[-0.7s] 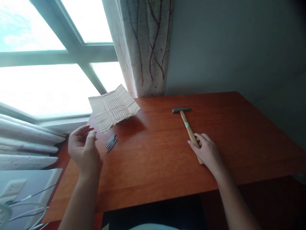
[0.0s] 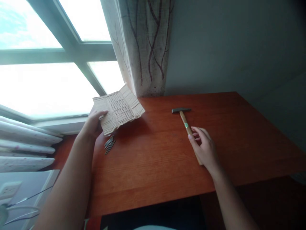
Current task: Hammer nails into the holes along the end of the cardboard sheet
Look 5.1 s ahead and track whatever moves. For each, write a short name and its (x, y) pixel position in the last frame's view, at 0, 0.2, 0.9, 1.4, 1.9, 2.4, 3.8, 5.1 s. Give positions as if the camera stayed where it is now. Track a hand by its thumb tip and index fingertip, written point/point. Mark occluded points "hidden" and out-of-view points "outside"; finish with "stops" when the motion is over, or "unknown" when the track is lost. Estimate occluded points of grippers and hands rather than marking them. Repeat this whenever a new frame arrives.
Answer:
perforated cardboard sheet: (120, 110) (136, 120) (158, 145) (164, 158) (167, 161) (165, 162) (163, 160) (164, 159)
left hand: (108, 106)/(114, 110) (125, 118)/(126, 114) (144, 137)/(144, 128) (145, 148)/(141, 134) (146, 151)/(145, 132) (160, 151)/(159, 135) (159, 148)/(156, 130) (158, 147)/(157, 131)
right hand: (191, 135)/(191, 129) (190, 135)/(189, 129) (179, 136)/(175, 128) (183, 144)/(179, 135) (183, 143)/(178, 134) (182, 133)/(180, 125) (162, 119)/(161, 121) (165, 126)/(163, 128)

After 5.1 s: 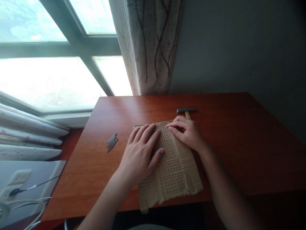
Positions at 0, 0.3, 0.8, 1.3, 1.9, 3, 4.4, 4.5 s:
right hand: (170, 128)/(167, 129) (176, 122)/(176, 115) (177, 121)/(176, 127) (176, 118)/(177, 127) (181, 120)/(178, 117) (168, 131)/(164, 124) (176, 122)/(176, 114) (176, 122)/(176, 114)

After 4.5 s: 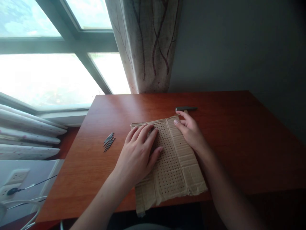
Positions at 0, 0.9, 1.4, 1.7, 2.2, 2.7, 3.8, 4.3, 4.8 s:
bunch of metal nails: (109, 142) hidden hidden (111, 138) (110, 140) (119, 139) stops
left hand: (161, 148)/(159, 131) (160, 149)/(160, 134) (120, 139)/(120, 134) (112, 143)/(111, 145) (109, 144)/(107, 138) (120, 141)/(121, 140) (125, 147)/(124, 146) (122, 144)/(120, 147) (121, 140)/(119, 139)
right hand: (174, 121)/(175, 113) (165, 140)/(159, 137) (160, 145)/(155, 136) stops

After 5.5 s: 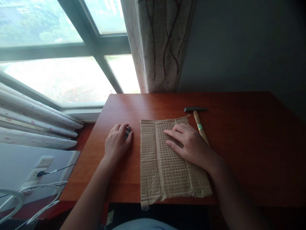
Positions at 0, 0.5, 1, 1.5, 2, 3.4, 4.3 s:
left hand: (131, 132)/(129, 127) (125, 129)/(131, 125) (125, 131)/(131, 127) (130, 131)/(134, 131) (129, 132)/(132, 130) (129, 133)/(128, 134) (132, 137)/(131, 140)

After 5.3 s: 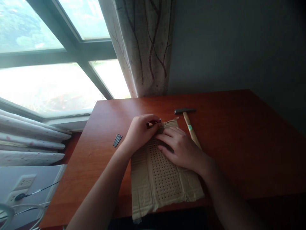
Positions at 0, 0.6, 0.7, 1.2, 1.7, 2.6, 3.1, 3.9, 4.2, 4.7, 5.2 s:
perforated cardboard sheet: (164, 166) (164, 166) (164, 166) (164, 166) (165, 166) (166, 170) (165, 173) stops
right hand: (160, 146)/(155, 140) (160, 146)/(155, 139) (160, 146)/(155, 139) (160, 146)/(153, 140) (189, 118)/(189, 122) (174, 131)/(174, 134) (173, 138)/(174, 138) (173, 136)/(174, 137) (172, 134)/(173, 136) (172, 135)/(172, 136) (189, 124)/(194, 126)

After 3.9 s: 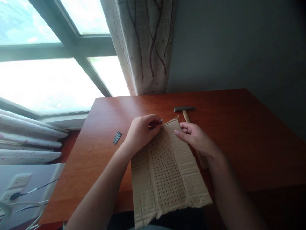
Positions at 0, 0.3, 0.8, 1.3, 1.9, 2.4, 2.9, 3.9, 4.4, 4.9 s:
wooden-handled hammer: (187, 119) (187, 119) (187, 119) (190, 127) (196, 130) (199, 139) (201, 137) (203, 141) (203, 148) (200, 150)
perforated cardboard sheet: (165, 167) (165, 167) (166, 166) (165, 166) (162, 173) stops
right hand: (173, 133)/(173, 134) (172, 131)/(173, 133) (172, 132)/(172, 133) (188, 121)/(193, 124) (190, 130)/(196, 126) (199, 141)/(200, 135) (198, 140)/(201, 136) (201, 144)/(203, 138) (203, 149)/(204, 144) (201, 152)/(201, 149)

